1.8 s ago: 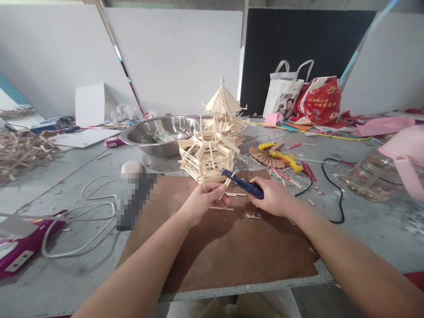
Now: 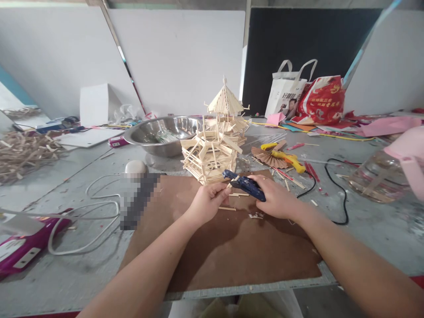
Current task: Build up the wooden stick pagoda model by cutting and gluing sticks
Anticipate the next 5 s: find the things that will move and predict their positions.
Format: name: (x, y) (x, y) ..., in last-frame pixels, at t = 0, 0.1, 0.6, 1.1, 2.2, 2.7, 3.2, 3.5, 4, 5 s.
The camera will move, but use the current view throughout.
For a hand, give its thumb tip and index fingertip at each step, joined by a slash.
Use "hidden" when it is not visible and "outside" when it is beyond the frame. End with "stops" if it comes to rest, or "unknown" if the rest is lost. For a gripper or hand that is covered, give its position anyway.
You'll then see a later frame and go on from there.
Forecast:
blue cutting pliers: (246, 185) (247, 185) (248, 182) (246, 183) (243, 185) (242, 185) (242, 185) (243, 184) (246, 185) (261, 175)
thin wooden stick: (230, 184) (231, 184) (230, 183) (227, 183) (226, 182) (225, 182) (227, 182) (227, 182) (230, 181) (236, 192)
left hand: (231, 190)/(228, 203) (232, 191)/(228, 204) (230, 190)/(229, 202) (226, 188)/(226, 196) (223, 185)/(224, 183) (223, 186)/(225, 182) (223, 186)/(226, 183) (224, 186)/(227, 183) (224, 186)/(229, 181) (236, 196)/(232, 209)
right hand: (259, 200)/(247, 179) (261, 201)/(246, 180) (261, 198)/(247, 177) (258, 198)/(250, 178) (253, 199)/(250, 184) (253, 198)/(252, 187) (252, 197)/(252, 187) (253, 198)/(248, 180) (259, 201)/(244, 180) (257, 182)/(254, 170)

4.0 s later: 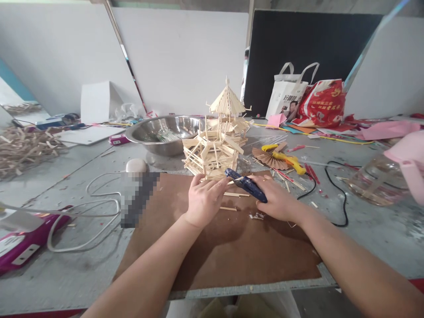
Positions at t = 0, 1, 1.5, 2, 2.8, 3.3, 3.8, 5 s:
blue cutting pliers: (248, 185) (262, 175) (271, 176) stops
thin wooden stick: (232, 181) (238, 192) (240, 196) (243, 198) (242, 195) (243, 196) (242, 197) (232, 181)
left hand: (226, 186)/(230, 181) (237, 196)/(233, 209) (235, 201)/(237, 208) (243, 203)/(241, 212) (240, 200)/(240, 210) (241, 201)/(242, 209) (243, 201)/(236, 215) (234, 188)/(234, 196)
right hand: (260, 201)/(245, 180) (258, 182)/(255, 170) (248, 195)/(245, 196) (250, 192)/(258, 206) (250, 193)/(248, 195) (253, 193)/(251, 197) (252, 193)/(251, 198) (281, 186)/(275, 169)

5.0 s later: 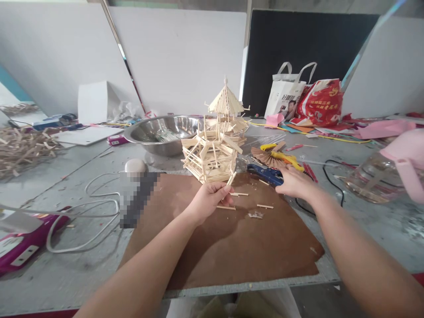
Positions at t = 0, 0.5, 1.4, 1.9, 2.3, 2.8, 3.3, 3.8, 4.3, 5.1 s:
blue cutting pliers: (269, 176) (255, 174) (245, 184) stops
left hand: (233, 188)/(233, 195) (227, 186)/(227, 195) (227, 189)/(227, 196) (227, 189)/(228, 194) (227, 189)/(228, 193) (228, 189)/(230, 191) (228, 189)/(230, 191) (230, 188)/(231, 192) (220, 189)/(221, 195) (229, 190)/(226, 186)
right hand: (279, 185)/(274, 168) (264, 188)/(258, 165) (258, 197)/(248, 179) (257, 197)/(250, 182) (254, 197)/(250, 187) (254, 197)/(252, 191) (253, 198)/(246, 181) stops

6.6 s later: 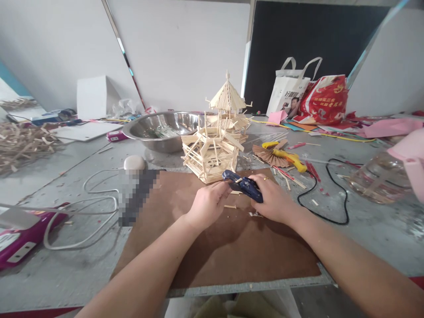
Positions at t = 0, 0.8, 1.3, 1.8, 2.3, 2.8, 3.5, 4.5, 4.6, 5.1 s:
left hand: (229, 190)/(234, 190) (231, 189)/(231, 196) (229, 189)/(231, 193) (230, 188)/(234, 190) (232, 190)/(238, 187) (233, 189)/(240, 190) (234, 187)/(239, 192) (229, 188)/(232, 183) (228, 189)/(232, 181) (226, 187)/(230, 187)
right hand: (254, 199)/(247, 182) (256, 200)/(249, 187) (252, 200)/(250, 191) (252, 199)/(245, 179) (252, 198)/(246, 181) (252, 198)/(248, 184) (252, 199)/(249, 187) (254, 198)/(248, 182) (254, 199)/(246, 181) (256, 200)/(244, 181)

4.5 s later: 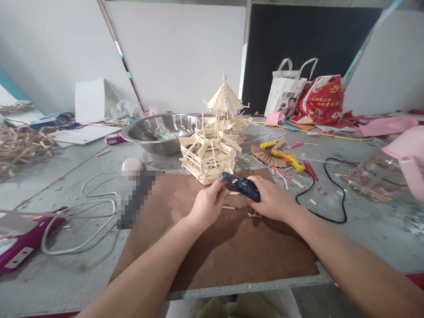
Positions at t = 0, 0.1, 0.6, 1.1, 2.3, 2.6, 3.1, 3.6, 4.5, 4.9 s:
blue cutting pliers: (241, 185) (242, 186) (245, 186) (266, 177) (273, 182) (273, 182) (273, 182) (273, 182) (274, 183) (269, 177)
thin wooden stick: (229, 185) (230, 185) (231, 186) (231, 187) (239, 197) (240, 197) (241, 197) (241, 196) (229, 183) (228, 181)
left hand: (227, 190)/(230, 184) (226, 190)/(230, 182) (225, 188)/(228, 189) (226, 191)/(226, 194) (238, 200)/(234, 209) (239, 200)/(235, 210) (240, 201)/(239, 211) (240, 200)/(236, 212) (227, 188)/(228, 189) (225, 188)/(227, 188)
right hand: (252, 199)/(246, 183) (252, 200)/(245, 182) (254, 201)/(242, 182) (262, 182)/(268, 168) (243, 188)/(251, 206) (244, 188)/(252, 206) (245, 189)/(252, 207) (244, 187)/(252, 207) (274, 196)/(274, 169) (275, 188)/(270, 168)

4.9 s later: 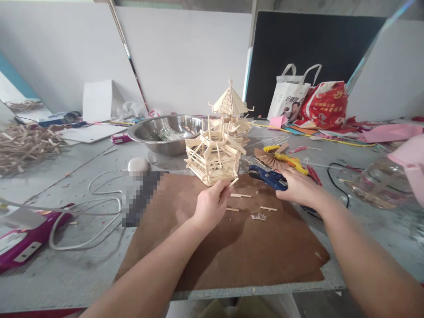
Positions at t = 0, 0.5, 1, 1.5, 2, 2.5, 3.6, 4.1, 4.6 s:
blue cutting pliers: (273, 179) (257, 183) (249, 191) (249, 191) (249, 191) (268, 169) (274, 169) stops
thin wooden stick: (233, 182) (235, 185) (239, 189) (240, 189) (241, 189) (283, 145) (289, 149) stops
left hand: (230, 189)/(231, 189) (232, 191)/(233, 190) (233, 195)/(238, 193) (235, 196)/(240, 191) (235, 196)/(237, 198) (254, 204)/(244, 170) (263, 189)/(258, 179) stops
right hand: (278, 190)/(274, 171) (263, 194)/(256, 176) (253, 201)/(249, 186) (252, 202)/(249, 188) (254, 202)/(251, 190) (259, 163)/(256, 172) (269, 161)/(268, 168) stops

